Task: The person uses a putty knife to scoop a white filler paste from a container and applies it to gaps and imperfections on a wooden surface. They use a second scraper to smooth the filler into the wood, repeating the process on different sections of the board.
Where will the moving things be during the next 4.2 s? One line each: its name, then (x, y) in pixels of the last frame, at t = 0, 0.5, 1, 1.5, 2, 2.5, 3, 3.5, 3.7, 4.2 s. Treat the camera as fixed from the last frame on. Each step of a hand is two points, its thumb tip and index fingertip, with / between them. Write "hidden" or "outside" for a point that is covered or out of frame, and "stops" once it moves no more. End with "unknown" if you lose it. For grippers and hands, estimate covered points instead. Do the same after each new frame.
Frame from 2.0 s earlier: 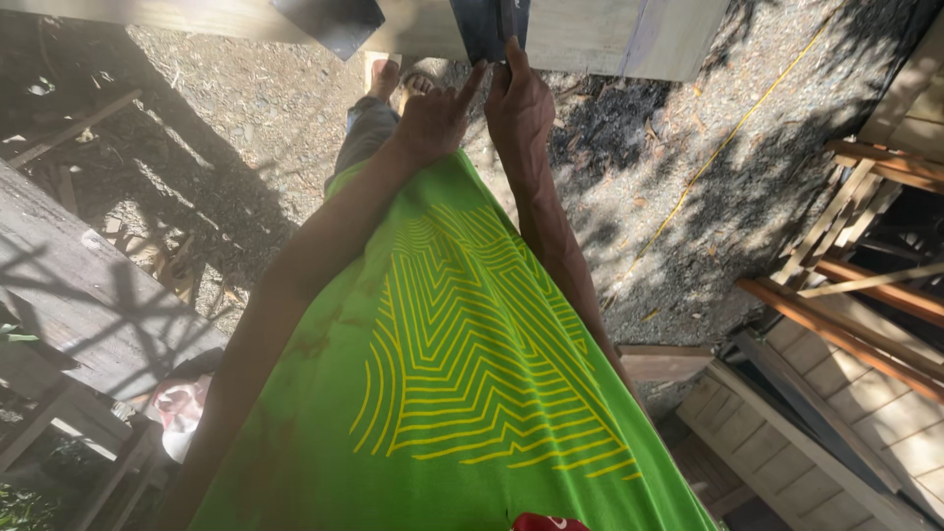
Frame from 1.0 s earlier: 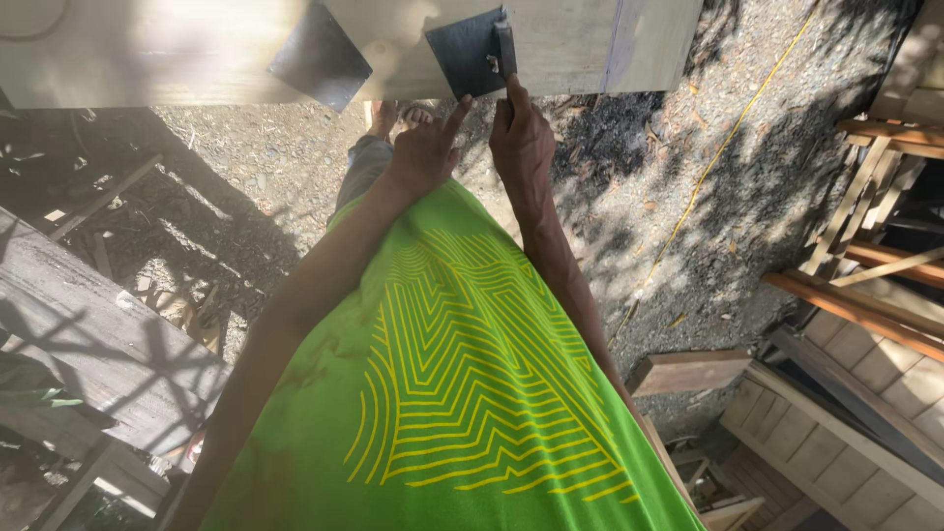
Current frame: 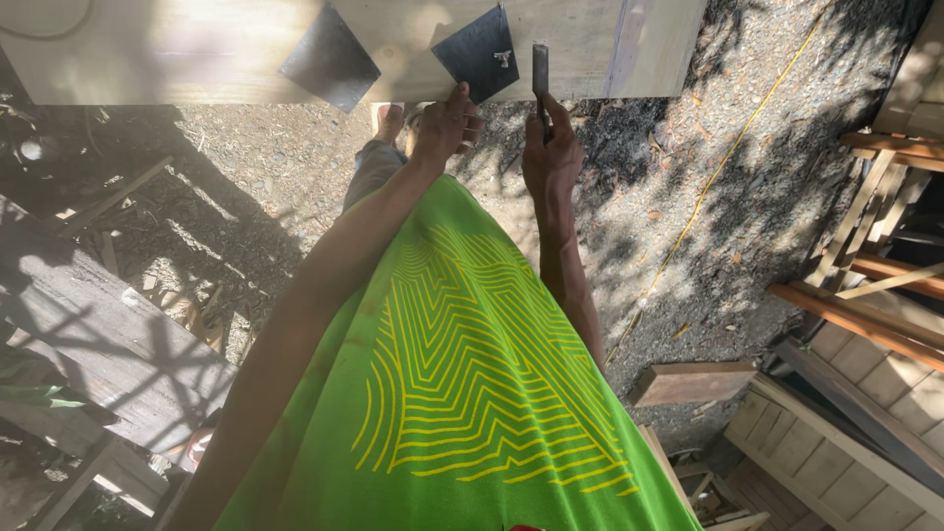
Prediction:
square metal scraper: (478, 53) (483, 98) (436, 160) (455, 181) (424, 222) (301, 283) (220, 307) (139, 331) (108, 340) (120, 311)
narrow black-handled putty knife: (541, 86) (528, 130) (540, 194) (552, 197) (522, 74) (470, 142) (340, 321) (215, 349) (184, 378) (192, 314)
left hand: (462, 87)/(471, 113) (480, 118)/(478, 126) (431, 177)/(426, 185) (454, 198)/(447, 203) (409, 225)/(401, 203) (287, 298)/(276, 260) (199, 281)/(201, 241) (104, 320)/(112, 275) (88, 360)/(85, 321) (127, 319)/(98, 316)
right hand: (536, 120)/(546, 99) (521, 150)/(524, 153) (536, 223)/(547, 205) (541, 227)/(552, 213) (522, 97)/(531, 84) (478, 163)/(480, 150) (362, 329)/(335, 317) (162, 340)/(180, 348) (112, 363)/(143, 363) (82, 250)/(129, 296)

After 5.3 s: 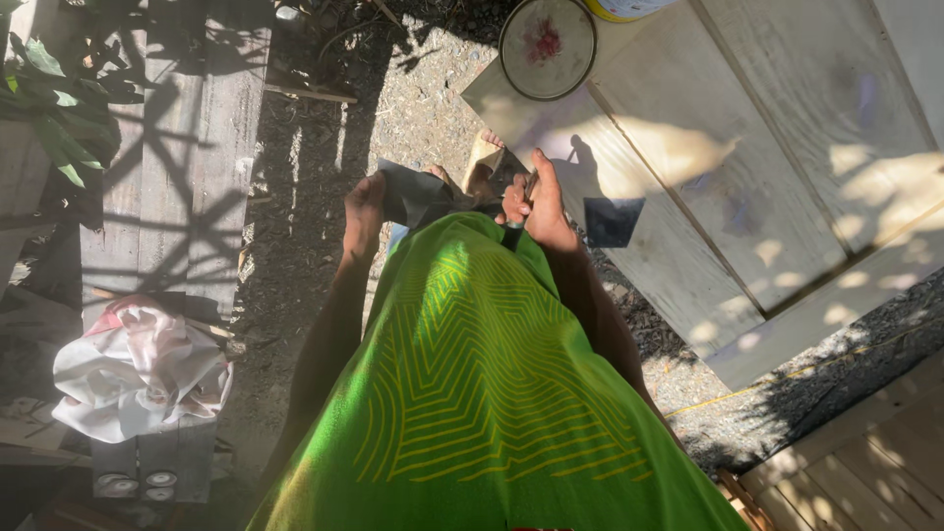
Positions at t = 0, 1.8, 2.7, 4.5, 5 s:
square metal scraper: (411, 193) (289, 219) (141, 217) outside outside
long flat metal stirring stick: outside outside outside outside (751, 24)
left hand: (379, 176)/(389, 187) (267, 200)/(282, 198) (136, 199)/(160, 194) outside outside
right hand: (544, 152)/(529, 198) (476, 222)/(478, 226) (380, 268)/(392, 267) outside outside

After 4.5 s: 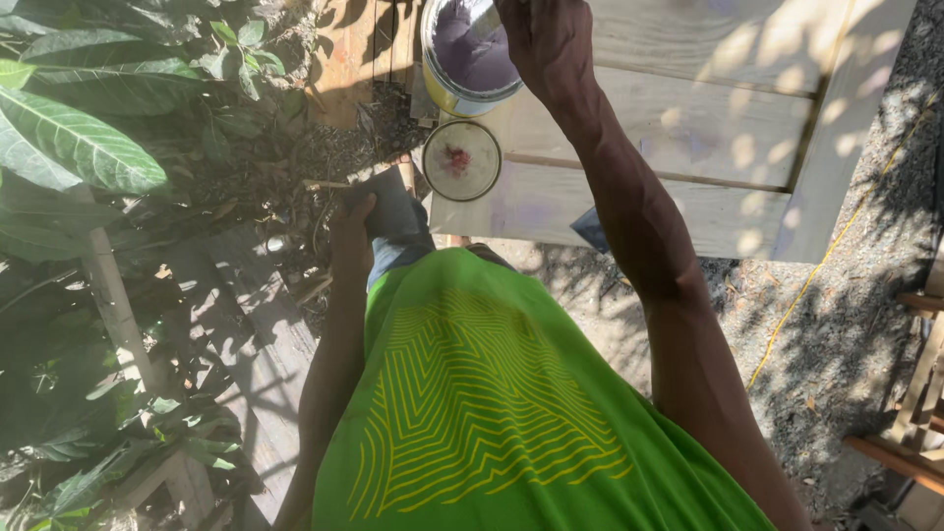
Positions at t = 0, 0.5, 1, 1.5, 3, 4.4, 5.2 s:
square metal scraper: (383, 202) (415, 123) (355, 113) (373, 45) (504, 73) (460, 174) (372, 203)
long flat metal stirring stick: (485, 22) (586, 25) (620, 68) (665, 103) (607, 254) (717, 190) (569, 33)
left hand: (372, 195)/(370, 183) (407, 114)/(405, 77) (343, 87)/(348, 91) (340, 5)/(340, 24) (477, 35)/(494, 43) (442, 146)/(450, 149) (340, 188)/(357, 181)
right hand: outside/(522, 3) outside/(555, 20) (648, 45)/(622, 59) (751, 100)/(710, 105) (598, 311)/(625, 290) (729, 172)/(727, 162) (598, 231)/(640, 219)

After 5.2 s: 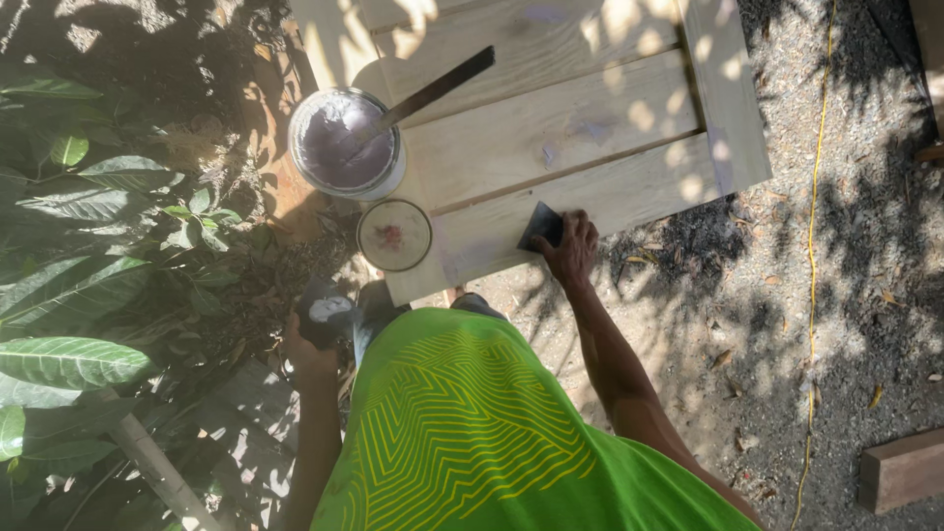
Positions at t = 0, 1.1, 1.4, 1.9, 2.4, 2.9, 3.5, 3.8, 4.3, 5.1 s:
square metal scraper: (326, 317) (357, 300) (353, 285) (356, 281) (368, 278) (360, 284) (357, 283) (360, 282) (360, 284) (357, 315)
square metal scraper: (541, 227) (405, 255) (378, 247) (373, 249) (371, 248) (371, 247) (360, 258) (375, 287) (385, 297) (352, 258)
left hand: (291, 319)/(306, 305) (326, 302)/(334, 293) (322, 288)/(338, 279) (326, 278)/(341, 269) (336, 277)/(349, 267) (329, 279)/(341, 268) (329, 279)/(341, 269) (331, 278)/(345, 270) (331, 279)/(347, 274) (329, 313)/(343, 316)
right hand: (536, 240)/(567, 212) (418, 252)/(407, 241) (392, 244)/(386, 235) (391, 246)/(385, 236) (386, 243)/(383, 234) (389, 243)/(383, 232) (383, 254)/(373, 244) (397, 275)/(386, 262) (406, 290)/(397, 276) (382, 253)/(373, 246)

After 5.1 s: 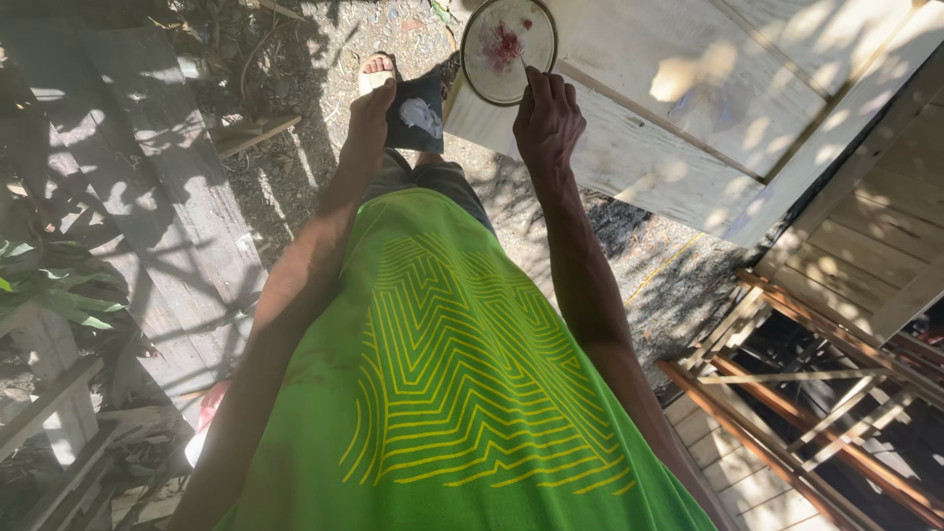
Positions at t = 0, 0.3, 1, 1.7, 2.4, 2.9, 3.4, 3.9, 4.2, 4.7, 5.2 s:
square metal scraper: (416, 114) (414, 119) (411, 116) (424, 116) (495, 156) (600, 246) (654, 312) (766, 311) (810, 270) (865, 226) (928, 139)
square metal scraper: (527, 71) (546, 56) (542, 44) (555, 67) (573, 258) (612, 351) (672, 385) (746, 369) (824, 329) (893, 269) outside
left hand: (388, 84)/(398, 100) (388, 89)/(396, 107) (385, 88)/(395, 108) (395, 83)/(406, 98) (490, 121)/(502, 125) (584, 251)/(608, 228) (674, 296)/(664, 302) (788, 296)/(776, 300) (822, 259)/(810, 263) (869, 217)/(866, 208) (913, 153)/(916, 136)
right hand: (530, 85)/(529, 69) (551, 64)/(551, 49) (549, 49)/(547, 34) (562, 61)/(559, 43) (593, 261)/(591, 244) (625, 357)/(627, 348) (679, 392)/(681, 386) (754, 376)/(755, 369) (831, 337)/(830, 333) (900, 269)/(905, 262) outside

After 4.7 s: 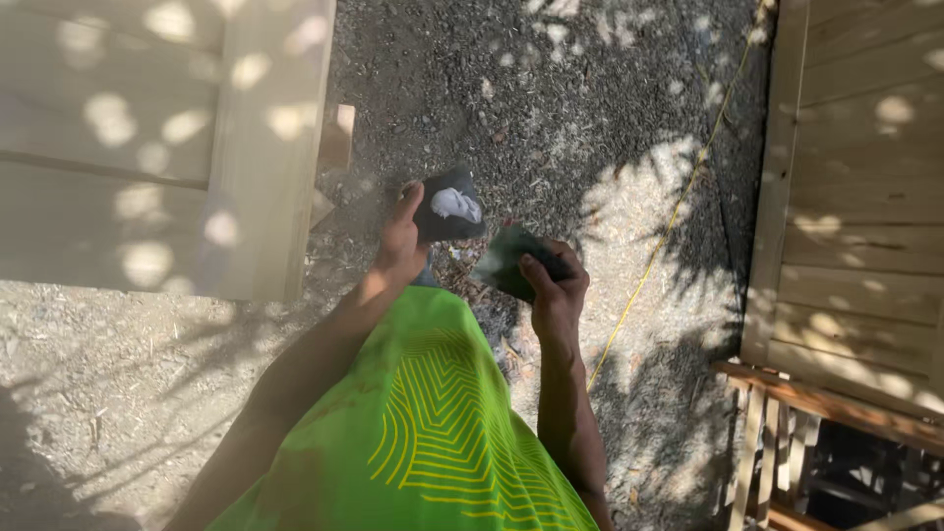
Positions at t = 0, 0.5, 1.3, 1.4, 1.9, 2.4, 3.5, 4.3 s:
square metal scraper: (448, 207) (353, 26) outside outside outside outside outside outside
square metal scraper: (515, 261) (491, 64) outside outside outside outside outside outside
left hand: (411, 187)/(428, 178) (343, 54)/(329, 30) outside outside outside outside outside outside
right hand: (525, 255)/(530, 240) (505, 49)/(507, 39) outside outside outside outside outside outside

